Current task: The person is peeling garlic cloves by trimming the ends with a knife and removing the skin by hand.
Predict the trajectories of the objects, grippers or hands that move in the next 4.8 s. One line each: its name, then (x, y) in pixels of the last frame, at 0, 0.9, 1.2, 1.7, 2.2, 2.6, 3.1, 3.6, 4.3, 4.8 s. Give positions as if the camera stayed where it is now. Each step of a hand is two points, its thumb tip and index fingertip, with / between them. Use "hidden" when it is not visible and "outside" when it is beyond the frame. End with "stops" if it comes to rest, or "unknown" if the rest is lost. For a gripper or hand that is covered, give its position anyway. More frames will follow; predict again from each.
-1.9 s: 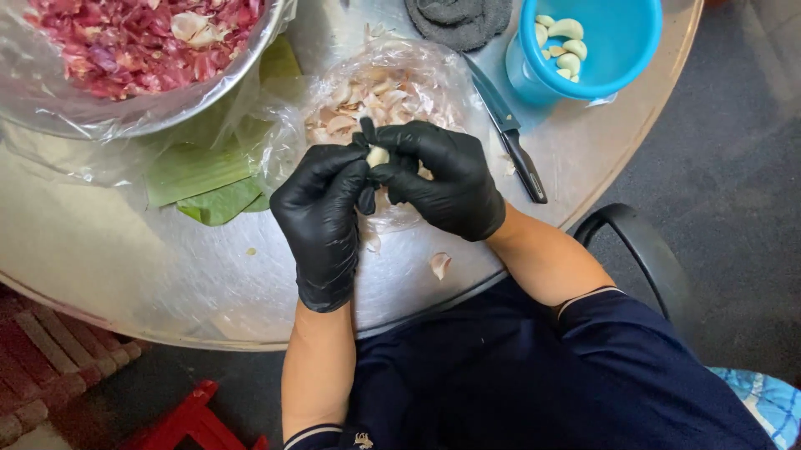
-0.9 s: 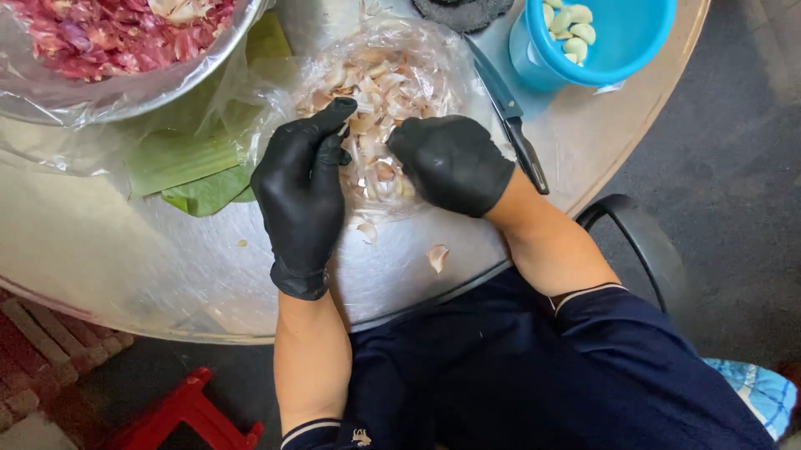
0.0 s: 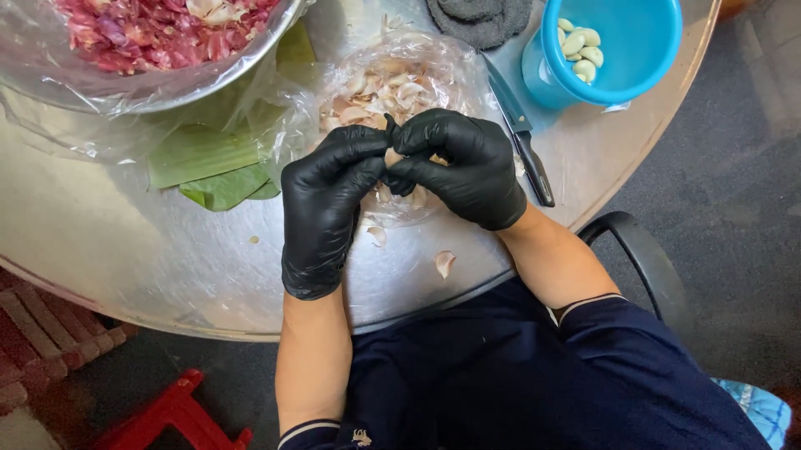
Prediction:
garlic clove: (393, 157) (394, 161) (394, 151) (379, 152) (363, 149) (383, 150) (390, 155) (357, 153) (401, 157) hidden
left hand: (392, 156)/(389, 141) (401, 162)/(399, 139) (393, 138)/(398, 116) (384, 147)/(382, 127) (360, 146)/(359, 121) (391, 151)/(385, 126) (390, 152)/(392, 127) (378, 152)/(356, 129) (388, 157)/(383, 150) (362, 151)/(377, 132)
right hand: (394, 166)/(399, 148) (396, 153)/(399, 161) (389, 158)/(389, 162) (385, 173)/(389, 175) (398, 133)/(399, 124) (388, 139)/(393, 137) (400, 133)/(397, 150) (429, 109)/(427, 120) (396, 163)/(400, 150) (440, 130)/(430, 131)

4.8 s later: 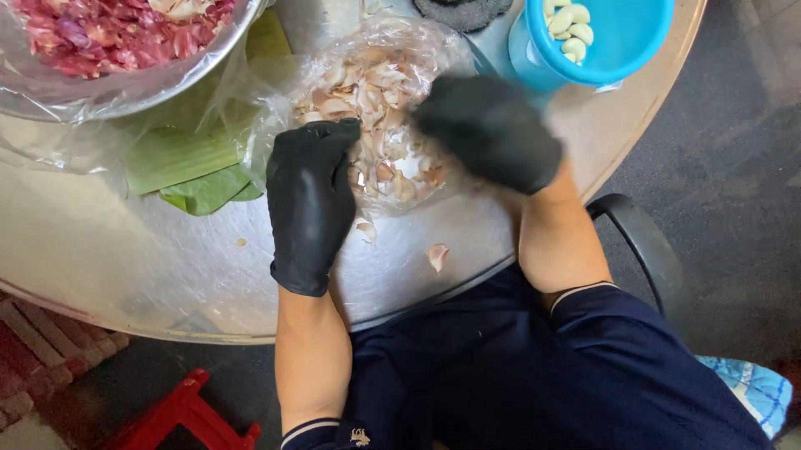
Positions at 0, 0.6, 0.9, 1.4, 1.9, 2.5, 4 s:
plump garlic clove: hidden (379, 151) (373, 154) (382, 159) (390, 131) (335, 143) (369, 151)
left hand: (345, 147)/(361, 126) (382, 168)/(364, 129) (369, 153)/(356, 132) (385, 176)/(374, 146) (379, 156)/(380, 140) (321, 139)/(328, 107) (359, 151)/(354, 131)
right hand: (425, 122)/(415, 124) (374, 155)/(381, 139) (384, 147)/(379, 139) (386, 165)/(394, 151) (402, 127)/(406, 128) (434, 113)/(444, 108) (395, 132)/(395, 130)

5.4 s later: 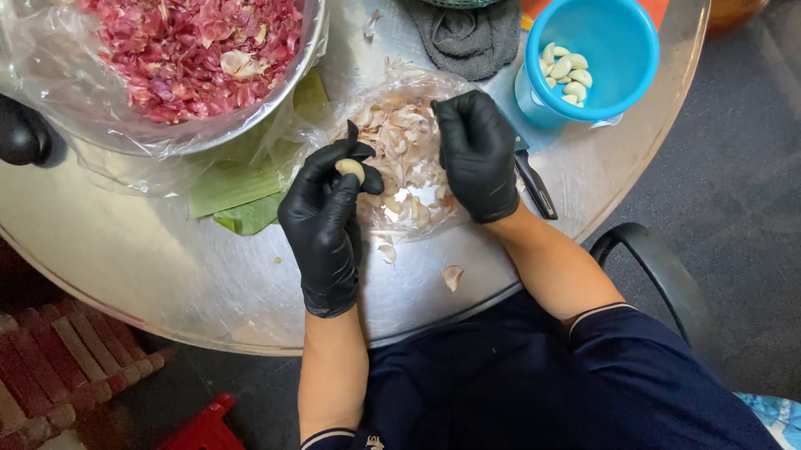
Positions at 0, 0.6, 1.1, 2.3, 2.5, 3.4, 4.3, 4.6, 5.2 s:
plump garlic clove: (350, 169) (381, 176) (386, 178) (379, 177) (385, 177) (360, 171) (540, 60) hidden hidden
left hand: (359, 169)/(347, 146) (390, 177)/(378, 158) (399, 180)/(380, 154) (381, 172)/(375, 161) (394, 179)/(386, 166) (356, 165)/(359, 142) (376, 169)/(385, 159) (376, 211)/(405, 195) (385, 173)/(397, 169)
right hand: (451, 102)/(446, 115) (392, 164)/(393, 171) (406, 150)/(404, 165) (386, 179)/(392, 165) (389, 169)/(393, 164) (445, 118)/(439, 131) (515, 64)/(538, 52) (489, 70)/(500, 63) (417, 144)/(406, 148)

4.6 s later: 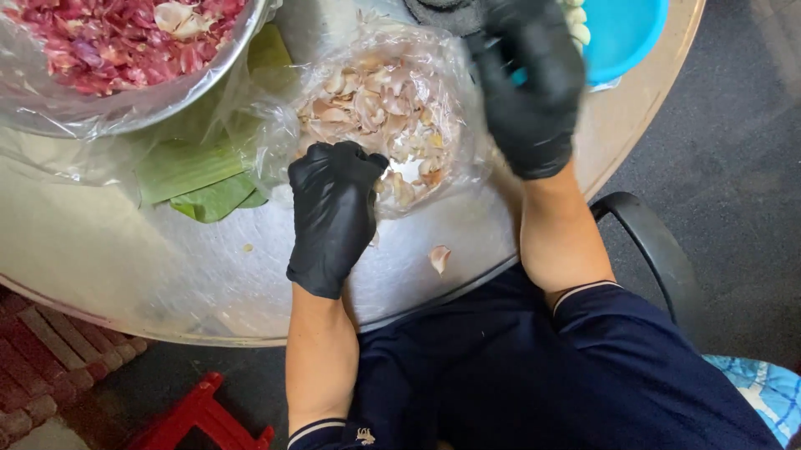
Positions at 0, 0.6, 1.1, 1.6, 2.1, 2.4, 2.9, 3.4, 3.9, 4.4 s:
garlic clove: hidden (363, 159) (369, 154) (555, 9) stops
garlic clove: hidden hidden hidden hidden hidden hidden (364, 160) (362, 177) (364, 175) (337, 155)
left hand: (354, 194)/(385, 176) (361, 155)/(375, 150) (352, 139)/(358, 151) (365, 179)/(363, 139) (326, 151)/(336, 130) (311, 145)/(327, 112) (359, 166)/(352, 145) (374, 184)/(357, 157) (390, 186)/(368, 159) (343, 157)/(331, 128)
right hand: (477, 30)/(490, 22) (396, 121)/(384, 126) (372, 153)/(376, 147) (442, 85)/(433, 73) (383, 171)/(372, 155) (383, 160)/(374, 147) (372, 158)/(375, 150) (368, 176)/(377, 174) (370, 170)/(377, 174) (389, 126)/(395, 111)

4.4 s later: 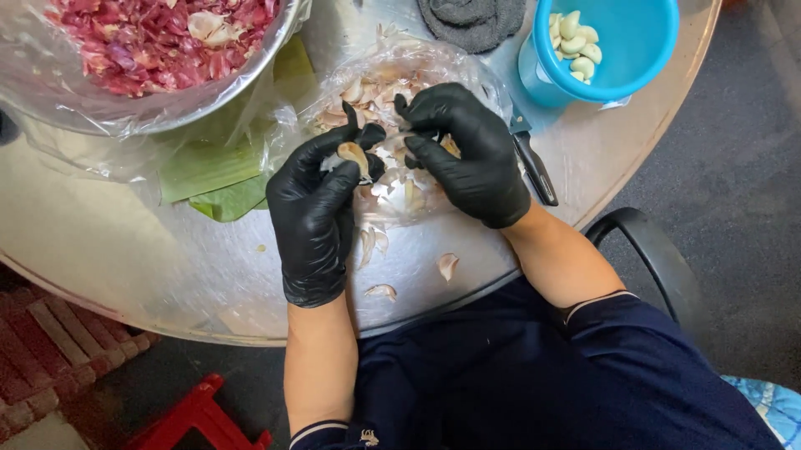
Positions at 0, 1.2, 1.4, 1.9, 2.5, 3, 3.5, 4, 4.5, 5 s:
garlic clove: (354, 157) (386, 169) (376, 154) (400, 151) (399, 135) (353, 152) (382, 156) (592, 12) stops
left hand: (360, 160)/(350, 131) (386, 160)/(370, 158) (382, 156)/(366, 151) (394, 167)/(379, 159) (401, 158)/(383, 142) (340, 157)/(346, 128) (361, 156)/(366, 148) (340, 150)/(355, 112) (341, 140)/(351, 112) (401, 155)/(376, 127)
right hand: (406, 131)/(413, 116) (417, 126)/(413, 146) (402, 131)/(400, 143) (404, 136)/(402, 153) (412, 127)/(419, 152) (410, 125)/(417, 117) (387, 166)/(383, 138) (469, 85)/(459, 75) (403, 122)/(388, 110) (384, 123)/(385, 98)

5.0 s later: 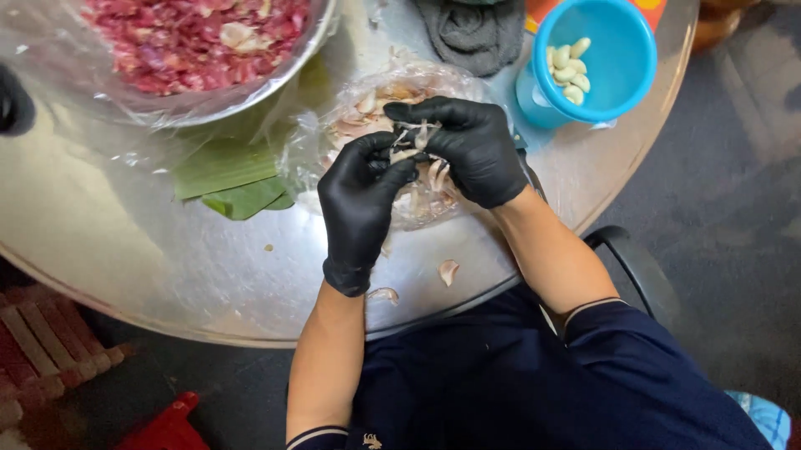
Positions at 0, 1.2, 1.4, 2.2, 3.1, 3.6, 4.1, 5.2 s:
slender garlic clove: (405, 154) (357, 142) (370, 145) (374, 152) (370, 157) (366, 166) (376, 166) (368, 161)
left hand: (414, 163)/(392, 137) (359, 146)/(354, 137) (371, 150)/(366, 141) (375, 156)/(366, 145) (359, 154)/(360, 142) (356, 152)/(359, 152) (369, 159)/(371, 157) (364, 159)/(375, 160)
right hand: (400, 132)/(402, 111) (353, 135)/(365, 138) (375, 140)/(383, 142) (382, 150)/(384, 147) (400, 141)/(398, 149) (411, 125)/(407, 112) (391, 161)/(389, 168) (384, 146)/(387, 168)

